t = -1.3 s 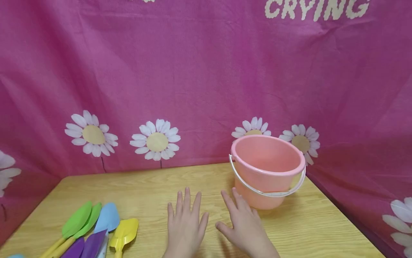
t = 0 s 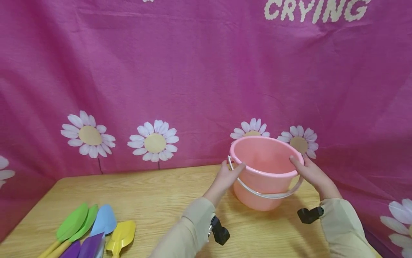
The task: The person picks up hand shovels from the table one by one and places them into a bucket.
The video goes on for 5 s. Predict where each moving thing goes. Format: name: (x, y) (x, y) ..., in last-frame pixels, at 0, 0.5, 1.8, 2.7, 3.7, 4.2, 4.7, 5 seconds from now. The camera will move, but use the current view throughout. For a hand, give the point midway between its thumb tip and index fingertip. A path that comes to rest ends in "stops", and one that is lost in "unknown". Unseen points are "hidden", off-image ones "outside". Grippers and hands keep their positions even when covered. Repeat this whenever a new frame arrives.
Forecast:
pink bucket with white handle: (265, 173) (265, 173) (254, 182) stops
left hand: (237, 159) (238, 160) (225, 172) (220, 180) (204, 195) (194, 202) (181, 210) (174, 215)
right hand: (292, 154) (291, 161) (282, 169) stops

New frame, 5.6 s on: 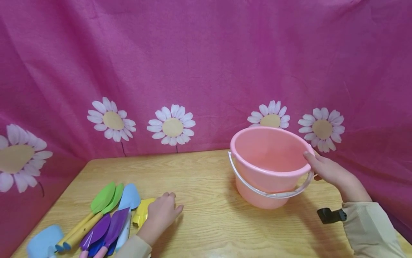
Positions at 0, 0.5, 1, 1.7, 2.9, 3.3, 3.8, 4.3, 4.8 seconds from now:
yellow toy shovel: (140, 218) (140, 218) (140, 218) (140, 218) (147, 218) (149, 212) (156, 202) (165, 191) (174, 175)
left hand: (182, 201) (171, 204) (163, 210) (150, 217) (149, 230) (151, 223) (158, 211) (166, 201) (172, 185)

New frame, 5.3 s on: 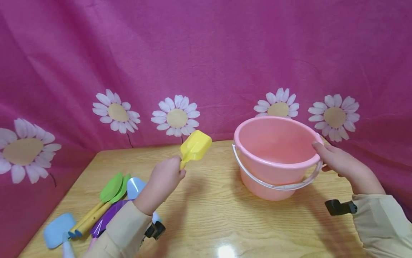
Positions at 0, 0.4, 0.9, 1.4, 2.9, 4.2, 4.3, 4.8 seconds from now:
yellow toy shovel: (184, 161) (193, 154) (204, 146) (221, 144) (258, 151) hidden hidden (284, 152)
left hand: (186, 168) (191, 163) (201, 155) (214, 151) (253, 151) (269, 151) (268, 149) (250, 138)

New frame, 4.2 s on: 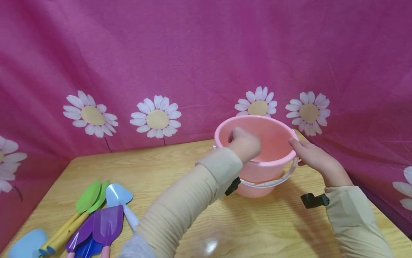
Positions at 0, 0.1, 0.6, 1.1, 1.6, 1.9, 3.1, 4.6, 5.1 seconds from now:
light blue pointed trowel: (123, 204) (123, 204) (123, 204) (123, 204) (123, 204) (123, 204) (132, 211) hidden hidden
left hand: (250, 149) (249, 147) (231, 137) (203, 142) (193, 150) (176, 165) (138, 200) unknown

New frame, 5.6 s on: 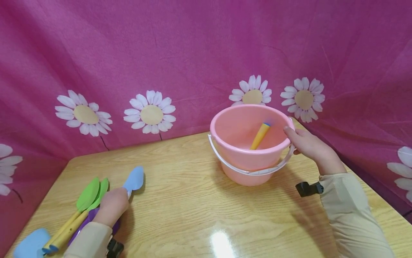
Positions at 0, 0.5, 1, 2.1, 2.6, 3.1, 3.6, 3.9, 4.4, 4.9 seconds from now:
light blue pointed trowel: (129, 188) (130, 169) (141, 149) (171, 123) (187, 120) (201, 122) (215, 126) (223, 132) (229, 139) (233, 145)
left hand: (130, 197) (132, 183) (139, 162) (164, 136) (177, 129) (189, 129) (204, 128) (212, 131) (221, 134) (229, 136)

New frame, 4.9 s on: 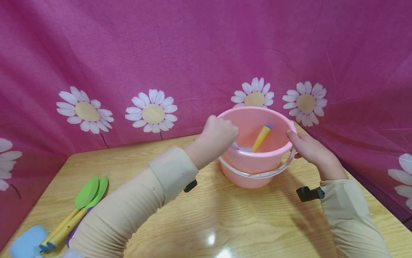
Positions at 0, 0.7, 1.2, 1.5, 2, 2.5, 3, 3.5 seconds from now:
left hand: (231, 137) (223, 135) (196, 150) (190, 152) (178, 159) (165, 164) (154, 170) (143, 177)

